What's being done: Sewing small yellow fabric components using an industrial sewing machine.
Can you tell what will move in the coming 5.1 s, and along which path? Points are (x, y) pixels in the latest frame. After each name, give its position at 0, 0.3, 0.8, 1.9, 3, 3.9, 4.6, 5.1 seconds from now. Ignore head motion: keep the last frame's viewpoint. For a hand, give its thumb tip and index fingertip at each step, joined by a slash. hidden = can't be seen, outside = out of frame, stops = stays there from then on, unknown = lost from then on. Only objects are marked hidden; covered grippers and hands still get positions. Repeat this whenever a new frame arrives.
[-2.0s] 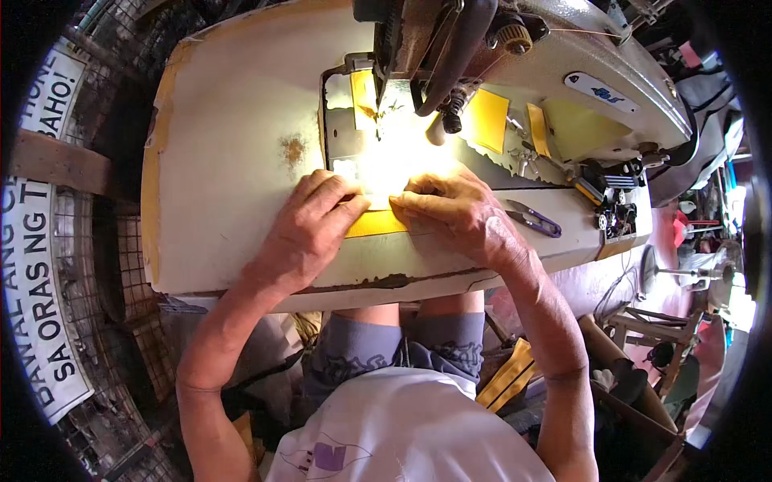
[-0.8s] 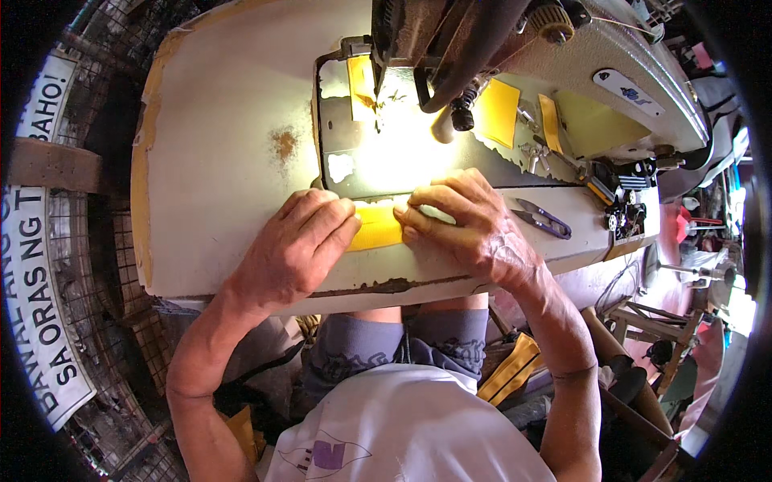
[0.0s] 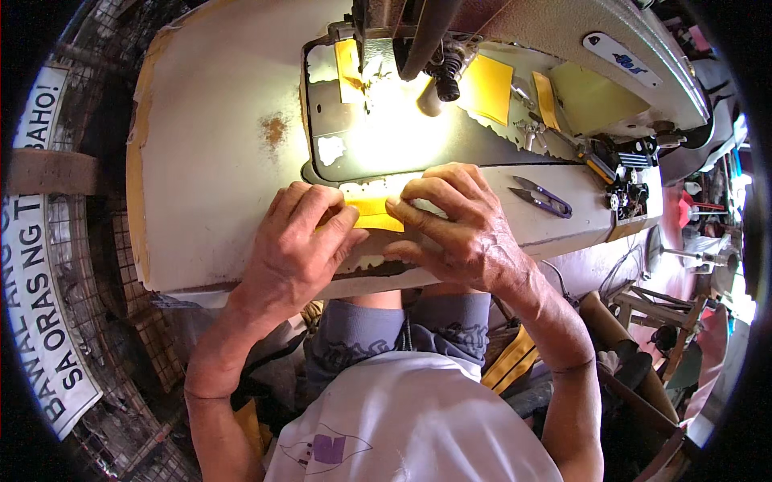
folded yellow fabric strip: (373, 213) (368, 207) (371, 214) (375, 209) (374, 209) (376, 193) stops
left hand: (360, 239)/(352, 212) (360, 227)/(351, 206) (363, 228)/(356, 209) (356, 237)/(372, 209) (361, 223)/(372, 201) (359, 212)/(368, 174) (363, 216)/(365, 173) (358, 218)/(364, 179)
right hand: (402, 240)/(394, 208) (396, 225)/(394, 202) (400, 225)/(397, 203) (399, 225)/(399, 199) (372, 283)/(383, 223) (399, 252)/(396, 180) (395, 256)/(394, 178) (396, 260)/(390, 177)

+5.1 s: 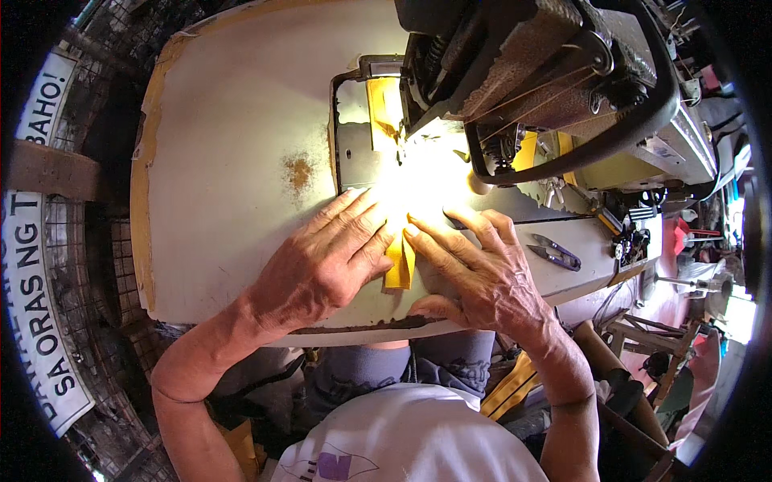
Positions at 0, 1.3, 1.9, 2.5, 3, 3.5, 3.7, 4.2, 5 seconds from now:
folded yellow fabric strip: (399, 245) (383, 188) (387, 176) (389, 172) (393, 170) (386, 166) (391, 161) (389, 151) (384, 147)
sewing machine handwheel: (712, 180) (712, 180) (712, 180) (712, 180) (712, 180) (712, 180) (712, 180) (712, 180) (706, 163)
left hand: (380, 266)/(388, 228) (364, 225)/(381, 202) (356, 229)/(376, 200) (361, 236)/(378, 207) (356, 213)/(379, 184) (357, 209)/(378, 182) (364, 195)/(386, 172) (369, 182)/(388, 162) (367, 182)/(385, 156)
right hand: (415, 309)/(415, 229) (415, 272)/(406, 216) (422, 256)/(410, 208) (423, 254)/(410, 205) (416, 245)/(412, 177) (417, 241)/(410, 178) (415, 235)/(416, 178) (734, 148)/(731, 128) (691, 113)/(685, 87)

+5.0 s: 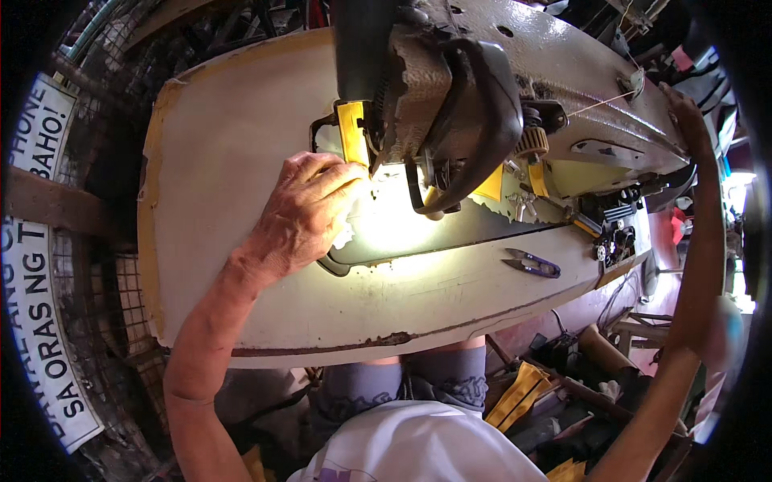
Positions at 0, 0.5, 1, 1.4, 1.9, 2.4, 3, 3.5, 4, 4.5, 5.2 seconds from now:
folded yellow fabric strip: (363, 183) (367, 186) (365, 201) (371, 225) (371, 222) (370, 224) (370, 225) (370, 220) (374, 220) (373, 219) (358, 152)
left hand: (351, 216)/(364, 191) (349, 209)/(366, 187) (383, 248)/(373, 216) (341, 232)/(361, 210) (333, 243)/(359, 224) (325, 258)/(369, 248) (330, 259)/(369, 248) (361, 241)/(368, 216) (366, 249)/(376, 230) (367, 259)/(385, 236) (352, 193)/(362, 181)
right hand: (669, 105)/(660, 79) (676, 118)/(668, 95) (715, 144)/(724, 139) (411, 265)/(399, 235) (400, 262)/(381, 230) (394, 287)/(385, 234) (381, 312)/(384, 230) (386, 312)/(385, 238) (388, 322)/(387, 259) (395, 319)/(392, 259) (533, 273)/(546, 206)

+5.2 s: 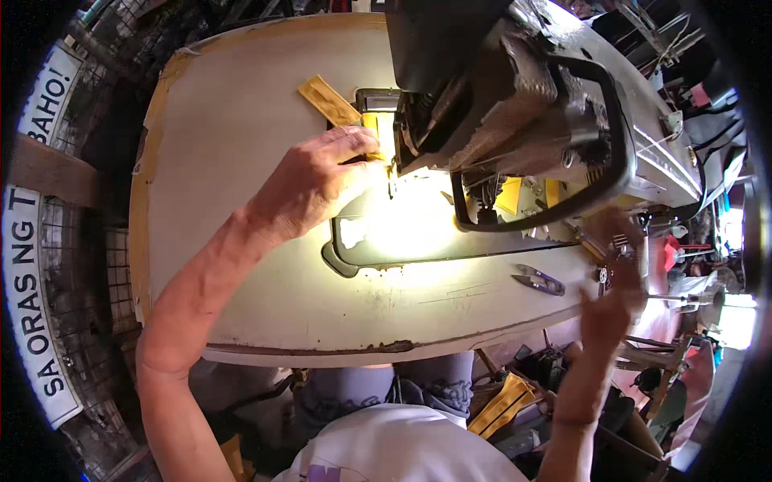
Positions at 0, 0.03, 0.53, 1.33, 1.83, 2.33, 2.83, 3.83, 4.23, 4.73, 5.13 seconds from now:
folded yellow fabric strip: (374, 145) (377, 144) (370, 141) (377, 145) (377, 136) (371, 161) (365, 187) (372, 171) (368, 168) (372, 164) (364, 174)
stitched yellow fabric strip: (329, 101) (329, 101) (329, 101) (329, 101) (329, 101) (344, 170) (360, 241) (370, 230) (363, 226) (362, 222) (341, 252)
left hand: (363, 187)/(375, 175) (365, 183)/(377, 172) (361, 179)/(372, 164) (365, 185)/(378, 170) (367, 185)/(374, 174) (356, 212)/(357, 209) (358, 214)/(364, 198) (367, 200)/(383, 183) (358, 195)/(376, 180) (352, 184)/(372, 172) (343, 206)/(364, 182)
right hand: (540, 289)/(561, 223) (612, 268)/(632, 213) (697, 175)/(694, 162) (702, 156)/(694, 143) (703, 177)/(703, 154) (696, 196)/(700, 186) (606, 239)/(625, 223) (719, 214)/(715, 190) (690, 141)/(688, 131) (700, 155)/(695, 143) (706, 197)/(708, 183)

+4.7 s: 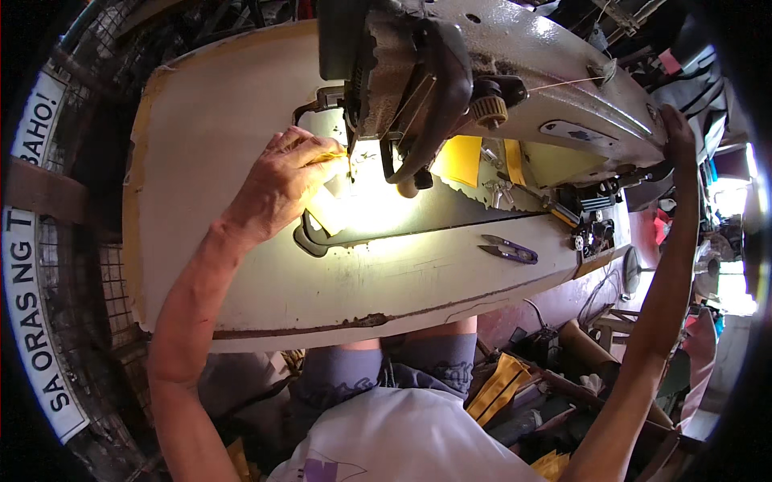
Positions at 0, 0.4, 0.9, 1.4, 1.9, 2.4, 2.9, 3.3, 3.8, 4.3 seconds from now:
folded yellow fabric strip: (328, 157) (320, 167) (344, 201) (352, 199) (341, 194) (337, 167) (331, 146) (335, 155) stops
stitched yellow fabric strip: (324, 210) (308, 238) (356, 281) (342, 278) (342, 278) (342, 278) (342, 278) (351, 214) (350, 209) (344, 206)
purple thread snips: (509, 251) (509, 251) (509, 251) (509, 251) (509, 251) (509, 251) (503, 248) (504, 238) (506, 224) (390, 186)
left hand: (313, 178)/(330, 165) (307, 198)/(323, 174) (349, 272)/(359, 244) (331, 231)/(342, 205) (333, 231)/(343, 206) (333, 213)/(339, 193) (329, 193)/(334, 176) (359, 231)/(352, 206) (354, 224)/(352, 215) (350, 228)/(346, 215)
right hand: (660, 113)/(655, 102) (670, 150)/(670, 137) (388, 271)/(385, 236) (358, 280)/(361, 235) (362, 269)/(357, 229) (430, 252)/(439, 219) (502, 257)/(506, 234) (474, 229)/(474, 195) (497, 235)/(497, 218) (418, 205)/(415, 194)

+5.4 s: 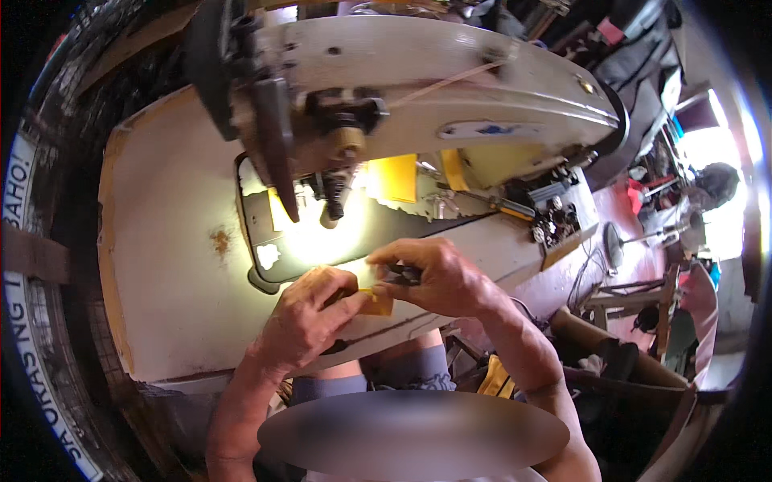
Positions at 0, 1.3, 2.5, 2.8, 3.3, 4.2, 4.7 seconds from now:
folded yellow fabric strip: (281, 208) (281, 195) stops
stitched yellow fabric strip: (369, 302) (446, 169) stops
yellow fabric rectangle: hidden hidden (389, 258) (344, 284) (336, 295) (320, 304) (323, 306)
purple thread snips: (398, 274) (466, 246) (481, 244) stops
left hand: (351, 308)/(363, 293) (282, 247)/(290, 229) (286, 249)/(292, 226) (286, 248)/(291, 223) (319, 318)/(316, 294) (303, 322)/(288, 324) (308, 329)/(293, 329)
right hand: (377, 289)/(374, 256) (450, 240)/(462, 214) (403, 300)/(399, 280) (331, 336)/(332, 309) (367, 320)/(359, 295) (351, 313)/(362, 304) (357, 315)/(367, 307)

